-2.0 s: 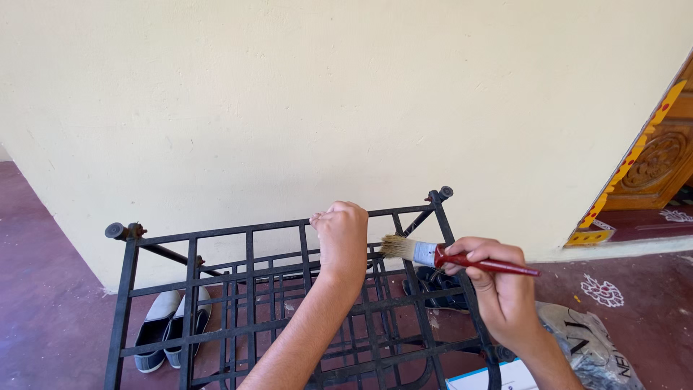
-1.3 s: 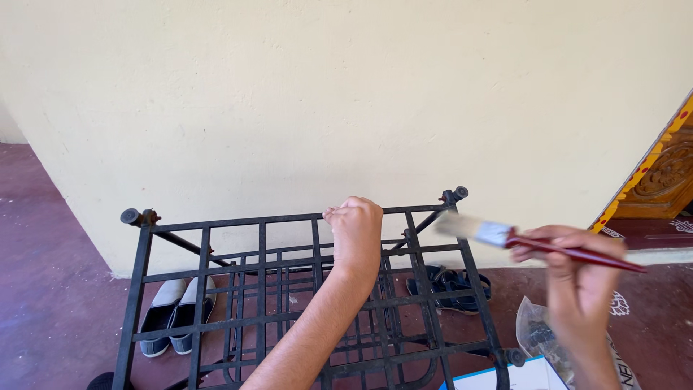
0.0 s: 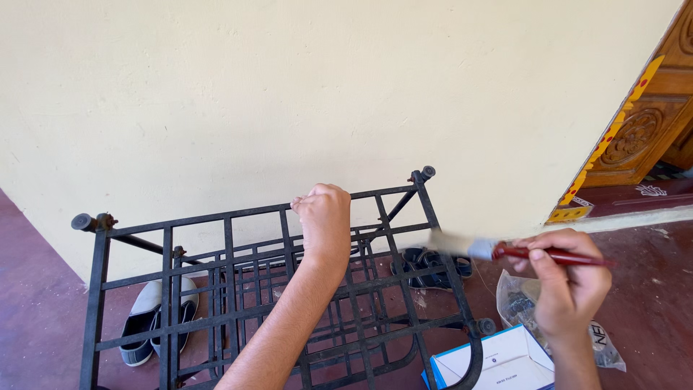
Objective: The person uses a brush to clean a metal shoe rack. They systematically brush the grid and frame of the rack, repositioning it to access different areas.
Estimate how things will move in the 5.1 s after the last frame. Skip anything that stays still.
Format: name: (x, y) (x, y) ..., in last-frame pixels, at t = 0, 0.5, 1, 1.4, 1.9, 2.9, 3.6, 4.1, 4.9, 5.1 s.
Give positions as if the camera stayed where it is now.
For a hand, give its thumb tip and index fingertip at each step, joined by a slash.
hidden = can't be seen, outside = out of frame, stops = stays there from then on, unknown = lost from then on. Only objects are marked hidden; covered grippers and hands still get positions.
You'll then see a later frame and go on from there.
red-handled paint brush: (505, 250) (523, 320) (538, 283) (527, 315) (527, 325) (429, 328) (491, 293) (457, 282) (411, 265) (482, 235)
left hand: (303, 206)/(308, 199) (305, 205)/(308, 196) (304, 206)/(308, 198) (301, 205)/(308, 198) (304, 203)/(310, 197) (318, 210)/(321, 199) (319, 222)/(323, 206) (318, 219)/(322, 206) (319, 208)/(327, 207) (317, 210)/(325, 211)
right hand: (534, 237)/(528, 235) (555, 308)/(544, 309) (580, 287)/(564, 288) (576, 330)/(558, 325) (557, 339)/(546, 331) (494, 335)/(483, 334) (509, 317)/(502, 316) (476, 287)/(466, 289) (442, 264)/(434, 266) (495, 240)/(491, 243)

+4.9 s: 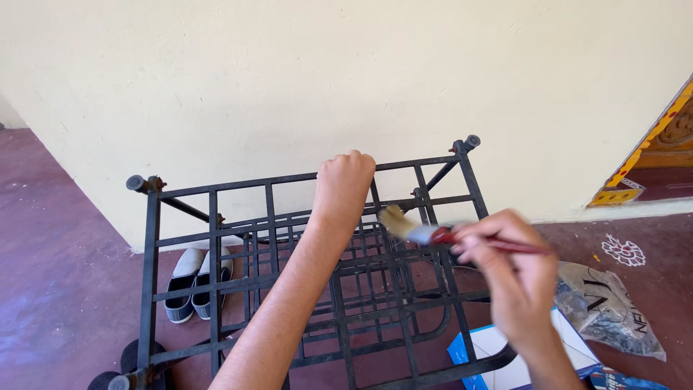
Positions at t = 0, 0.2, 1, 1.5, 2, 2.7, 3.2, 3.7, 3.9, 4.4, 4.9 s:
red-handled paint brush: (446, 236) (528, 206) (442, 258) (531, 273) (498, 256) (380, 294) (376, 280) (392, 287) (410, 332) (380, 325) (380, 308)
left hand: (348, 179)/(357, 177) (346, 181)/(354, 182) (347, 181)/(356, 180) (344, 183)/(352, 182) (343, 184)/(352, 183) (345, 173)/(353, 172) (347, 173)/(355, 174) (346, 176)/(354, 175) (344, 170)/(352, 171) (341, 173)/(351, 174) (321, 215)/(328, 184)
right hand: (481, 235)/(471, 238) (542, 212)/(537, 215) (436, 297)/(426, 280) (539, 309)/(534, 299) (497, 290)/(494, 282) (404, 325)/(395, 313) (384, 327)/(376, 310) (386, 347)/(385, 337) (406, 382)/(413, 378) (383, 369)/(387, 357) (379, 349)/(376, 340)

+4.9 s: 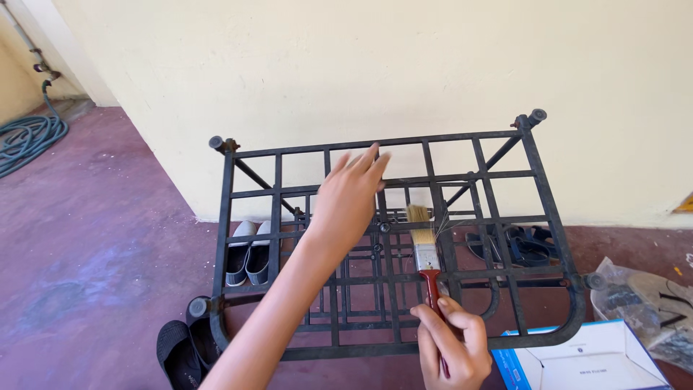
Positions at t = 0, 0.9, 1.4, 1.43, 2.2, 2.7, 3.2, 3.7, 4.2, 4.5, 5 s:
red-handled paint brush: (430, 277) (422, 313) (437, 304) (422, 307) (451, 271) (447, 257) (444, 260) (414, 277) (420, 271) (410, 268) (415, 263)
black metal shoe rack: (384, 233) (389, 242) (390, 244) (390, 244) (389, 228) (389, 218) (387, 216) (379, 222) stops
left hand: (376, 184)/(384, 155) (357, 252)/(365, 218) (362, 253)/(365, 219) (362, 253)/(365, 219) (354, 227)/(362, 198) (354, 217)/(359, 190) (353, 218)/(359, 190) (347, 218)/(350, 196) (346, 220)/(350, 197) (358, 224)/(352, 198) (365, 225)/(350, 193)
right hand: (426, 316)/(424, 306) (432, 344)/(439, 349) (433, 333)/(443, 341) (432, 332)/(441, 341) (437, 294)/(446, 305) (430, 281)/(437, 292) (422, 284)/(429, 293) (415, 297)/(422, 302) (416, 292)/(424, 301) (414, 283)/(423, 293) (418, 281)/(425, 288)

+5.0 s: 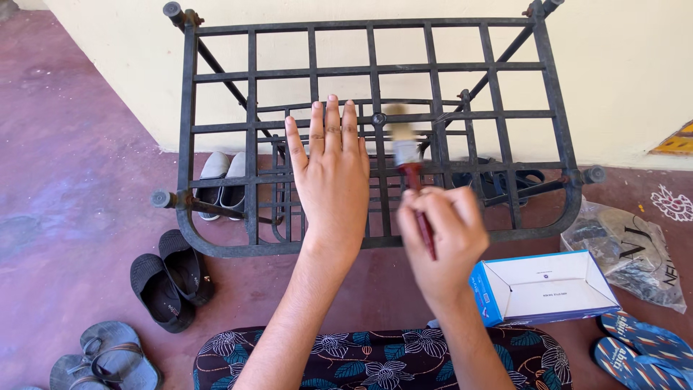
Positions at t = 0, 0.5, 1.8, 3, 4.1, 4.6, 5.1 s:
red-handled paint brush: (413, 174) (421, 190) (508, 118) (433, 122) (431, 93) (386, 70) (365, 46)
left hand: (359, 139)/(344, 103) (358, 140)/(345, 104) (353, 151)/(342, 111) (356, 148)/(345, 110) (349, 141)/(328, 102) (302, 150)/(291, 104) (300, 145)/(292, 97)
right hand: (414, 194)/(421, 200) (415, 218)/(422, 226) (495, 131)/(499, 146) (427, 136)/(435, 154) (453, 101)/(472, 101) (387, 80)/(400, 84) (393, 57)/(397, 66)

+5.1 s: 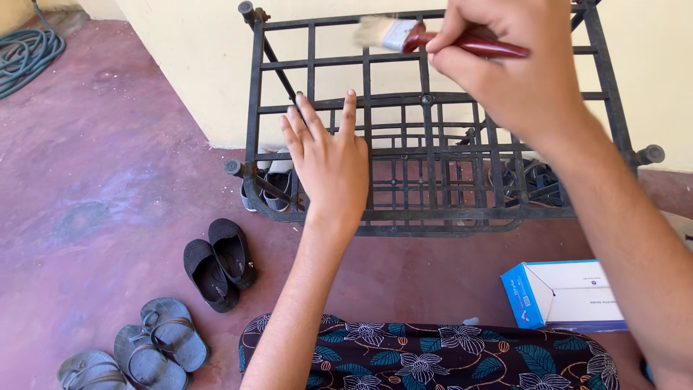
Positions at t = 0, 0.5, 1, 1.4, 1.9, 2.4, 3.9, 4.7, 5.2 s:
red-handled paint brush: (426, 38) (350, 73) (362, 75) (333, 56) (343, 58) (334, 53) (338, 66) (334, 172) (452, 187)
left hand: (349, 135)/(344, 91) (307, 137)/(300, 98) (303, 141)/(296, 96) (302, 138)/(295, 95) (297, 156)/(271, 117) (241, 166)/(248, 159) (239, 143)/(251, 146) (258, 135)/(256, 132) (257, 133)/(255, 130)
right hand: (451, 48)/(456, 56) (366, 70)/(371, 74) (365, 72)/(367, 78) (325, 57)/(319, 65) (348, 52)/(352, 65) (341, 48)/(339, 55) (346, 77)/(345, 80) (338, 182)/(347, 179) (479, 205)/(476, 198)

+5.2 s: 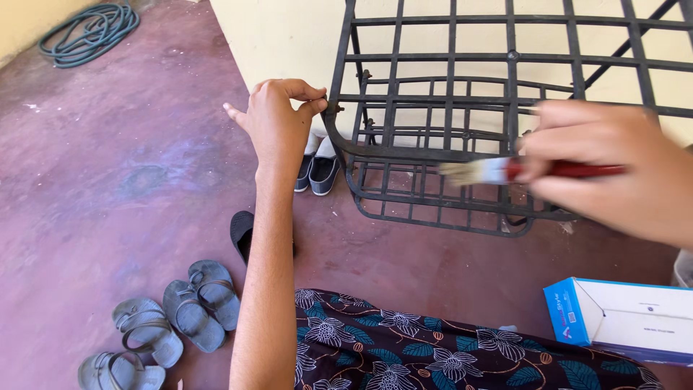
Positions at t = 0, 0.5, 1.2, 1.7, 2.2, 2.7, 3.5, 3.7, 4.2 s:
red-handled paint brush: (522, 170) (526, 160) outside outside hidden hidden outside outside outside
black metal shoe rack: (498, 103) (502, 98) (493, 92) (482, 95) (488, 96) (488, 88) (483, 126) (465, 148) (479, 163)
left hand: (321, 101)/(319, 98) (311, 103)/(311, 97) (313, 121)/(316, 117) (307, 119)/(316, 117) (309, 114)/(319, 111) (309, 95)/(310, 91) (289, 168)/(281, 148) (306, 136)/(283, 104) (315, 56)/(331, 87)
right hand: (550, 191)/(549, 184) (546, 180)/(555, 175) outside outside outside (675, 54)/(657, 29) (687, 126)/(681, 104) (689, 105)/(681, 91) outside

